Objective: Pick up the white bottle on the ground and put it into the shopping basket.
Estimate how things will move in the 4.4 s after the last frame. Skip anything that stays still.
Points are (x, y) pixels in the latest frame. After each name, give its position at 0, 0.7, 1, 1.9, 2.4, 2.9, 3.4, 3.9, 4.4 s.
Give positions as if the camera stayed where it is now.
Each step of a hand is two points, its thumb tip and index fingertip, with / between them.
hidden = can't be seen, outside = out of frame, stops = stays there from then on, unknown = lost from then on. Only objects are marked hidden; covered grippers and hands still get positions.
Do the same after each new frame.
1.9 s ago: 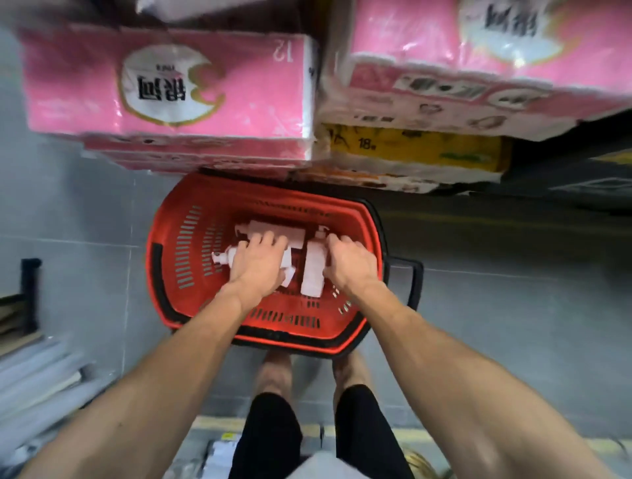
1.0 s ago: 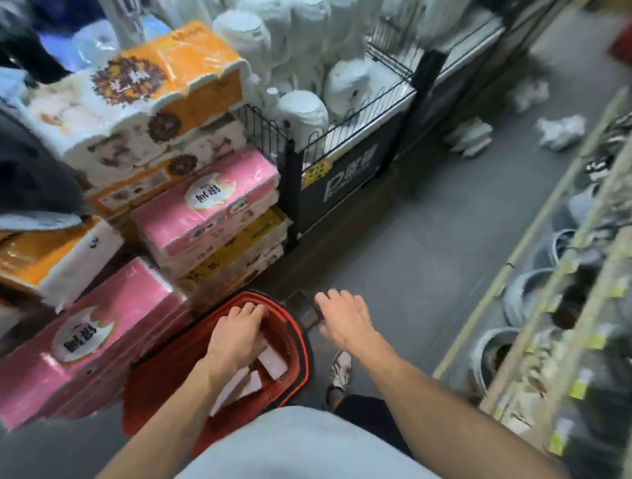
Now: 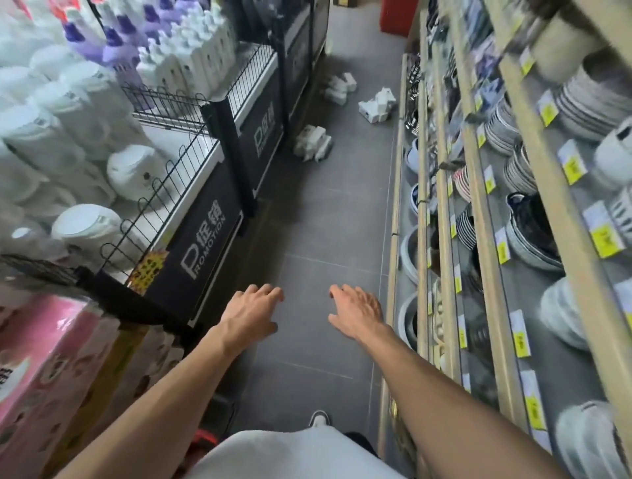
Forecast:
left hand: (277, 322)/(283, 292) (293, 221)/(300, 201) (298, 193)/(305, 176) (328, 127)/(328, 116) (332, 91)/(333, 81) (343, 72)/(340, 64) (338, 58)/(334, 51) (323, 50)/(319, 46) (318, 51)/(315, 48)
right hand: (331, 312)/(334, 295) (343, 229)/(347, 218) (345, 198)/(349, 189) (367, 126)/(368, 121) (369, 91)/(369, 87) (375, 72)/(375, 69) (365, 56)/(364, 54) (349, 46)/(348, 44) (342, 46)/(341, 44)

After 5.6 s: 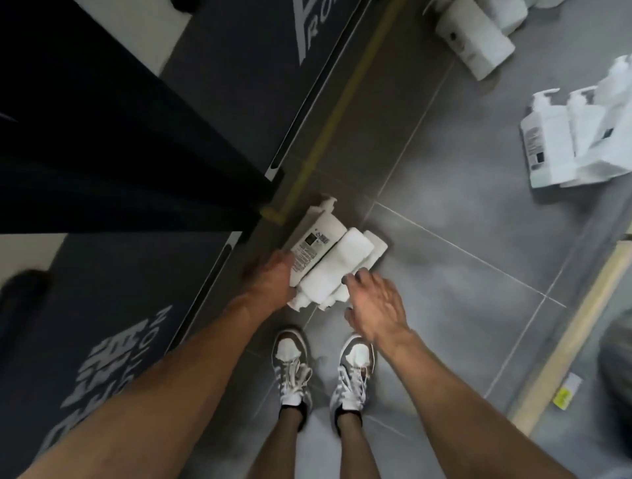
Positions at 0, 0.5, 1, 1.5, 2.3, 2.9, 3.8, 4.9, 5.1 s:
white pump bottle: (312, 248) (314, 245) (310, 245) (306, 249) (265, 461) hidden hidden hidden hidden
white pump bottle: (335, 266) (335, 265) (338, 270) (353, 288) outside hidden hidden hidden hidden
left hand: (294, 289)/(292, 259) (314, 266)/(305, 227) (322, 260)/(303, 224) (316, 269)/(297, 228) outside/(200, 432) unknown
right hand: (349, 308)/(346, 278) (351, 284)/(330, 262) (349, 275)/(324, 256) (367, 296)/(344, 274) outside unknown

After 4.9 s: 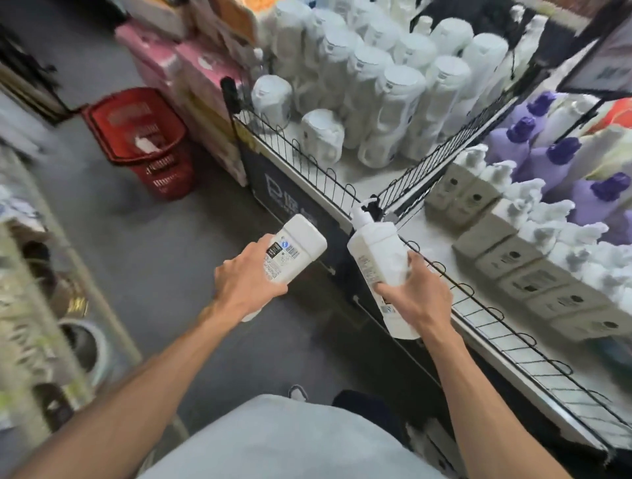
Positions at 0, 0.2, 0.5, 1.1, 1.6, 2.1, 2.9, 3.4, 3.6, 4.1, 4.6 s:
white pump bottle: (279, 261) (247, 250) (212, 233) (149, 204) (85, 160) (45, 125) outside outside outside outside (26, 4)
white pump bottle: (386, 274) (348, 251) (306, 222) (236, 176) (180, 143) (142, 120) (89, 85) (74, 66) (73, 58) (83, 47) (77, 53)
left hand: (285, 286)/(272, 241) (254, 275)/(236, 234) (223, 253)/(200, 218) (168, 216)/(135, 194) (101, 173)/(67, 149) (60, 135)/(29, 115) outside outside outside outside (16, 10)/outside
right hand: (377, 284)/(406, 257) (335, 260)/(359, 230) (297, 226)/(313, 197) (226, 174)/(234, 147) (158, 137)/(171, 112) (117, 109)/(132, 90) (53, 71)/(75, 54) (36, 50)/(61, 37) (38, 40)/(60, 30) (46, 25)/(72, 19) (40, 26)/(64, 25)

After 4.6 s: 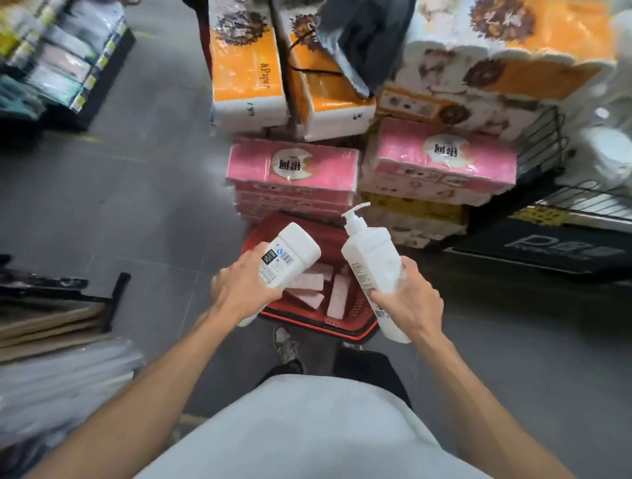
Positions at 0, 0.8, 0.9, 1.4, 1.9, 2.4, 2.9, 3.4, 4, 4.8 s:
white pump bottle: (275, 267) (308, 245) (309, 246) (314, 250) (307, 259) (305, 262) (319, 257) (319, 257) hidden hidden
white pump bottle: (378, 277) (373, 281) (368, 282) (353, 285) (344, 292) (343, 295) stops
left hand: (282, 292)/(269, 248) (309, 262)/(316, 234) (308, 261)/(317, 236) (317, 262)/(322, 244) (306, 271)/(312, 255) (296, 274)/(307, 259) (317, 265)/(325, 255) (345, 264)/(355, 253) (402, 306)/(423, 304) (547, 424)/(581, 433)
right hand: (370, 292)/(395, 263) (363, 278)/(389, 270) (358, 278)/(383, 272) (346, 277)/(366, 277) (337, 289)/(353, 289) (337, 291)/(352, 293) (342, 286)/(355, 281) (375, 287)/(385, 279) (431, 351)/(446, 346) outside

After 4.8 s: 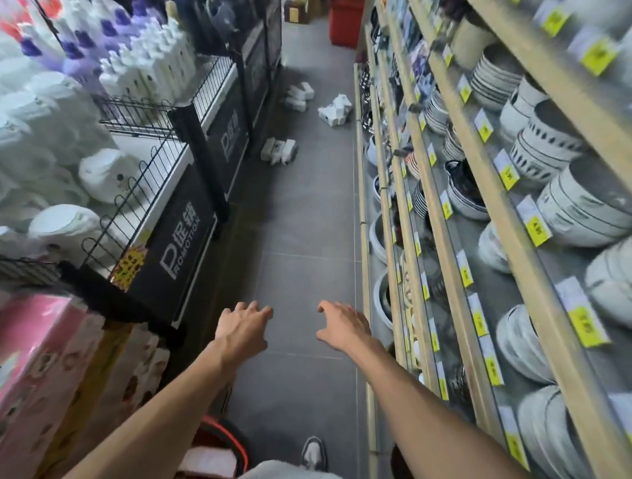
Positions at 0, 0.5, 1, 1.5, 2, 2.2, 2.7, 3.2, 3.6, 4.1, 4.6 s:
left hand: (263, 337)/(270, 310) (258, 267)/(265, 247) (260, 211)/(266, 198) (280, 163)/(281, 148) (284, 134)/(287, 125) (286, 120)/(288, 112) (298, 96)/(300, 89) (297, 79)/(298, 73) (282, 65)/(283, 60) (285, 55)/(286, 51) (283, 49)/(282, 47)
right hand: (319, 330)/(320, 308) (314, 264)/(321, 247) (308, 209)/(314, 197) (319, 159)/(321, 148) (322, 127)/(324, 119) (323, 115)/(325, 108) (332, 87)/(333, 81) (325, 71)/(325, 66) (307, 57)/(307, 53) (309, 47)/(310, 43) (307, 42)/(306, 39)

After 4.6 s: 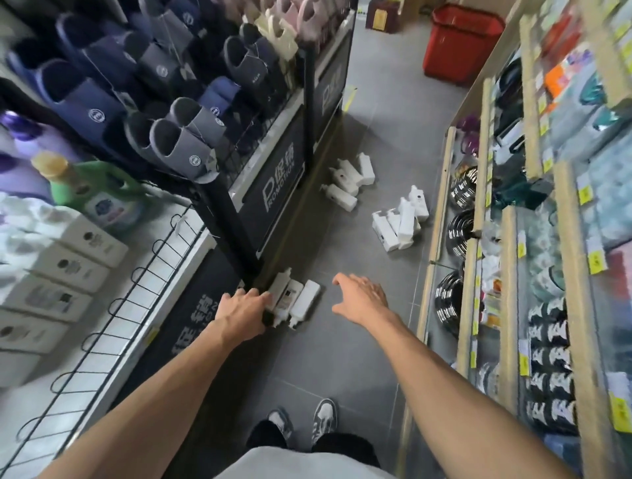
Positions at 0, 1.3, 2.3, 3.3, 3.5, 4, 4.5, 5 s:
white pump bottle: (287, 299) (287, 299) (289, 295) (287, 301) (285, 293) (277, 267) (242, 265) (216, 269)
white pump bottle: (304, 301) (304, 301) (304, 300) (330, 329) (330, 325) (328, 283) (321, 279) (302, 271)
left hand: (266, 323)/(270, 297) (279, 287)/(277, 275) (289, 300)/(283, 290) (293, 304)/(281, 294) (293, 297)/(278, 285) (284, 276)/(268, 259) (250, 277)/(230, 254) (226, 276)/(197, 254)
right hand: (334, 305)/(336, 282) (317, 291)/(312, 280) (306, 305)/(297, 297) (328, 339)/(326, 324) (324, 329)/(329, 316) (320, 289)/(337, 277) (312, 287)/(333, 270) (296, 279)/(310, 258)

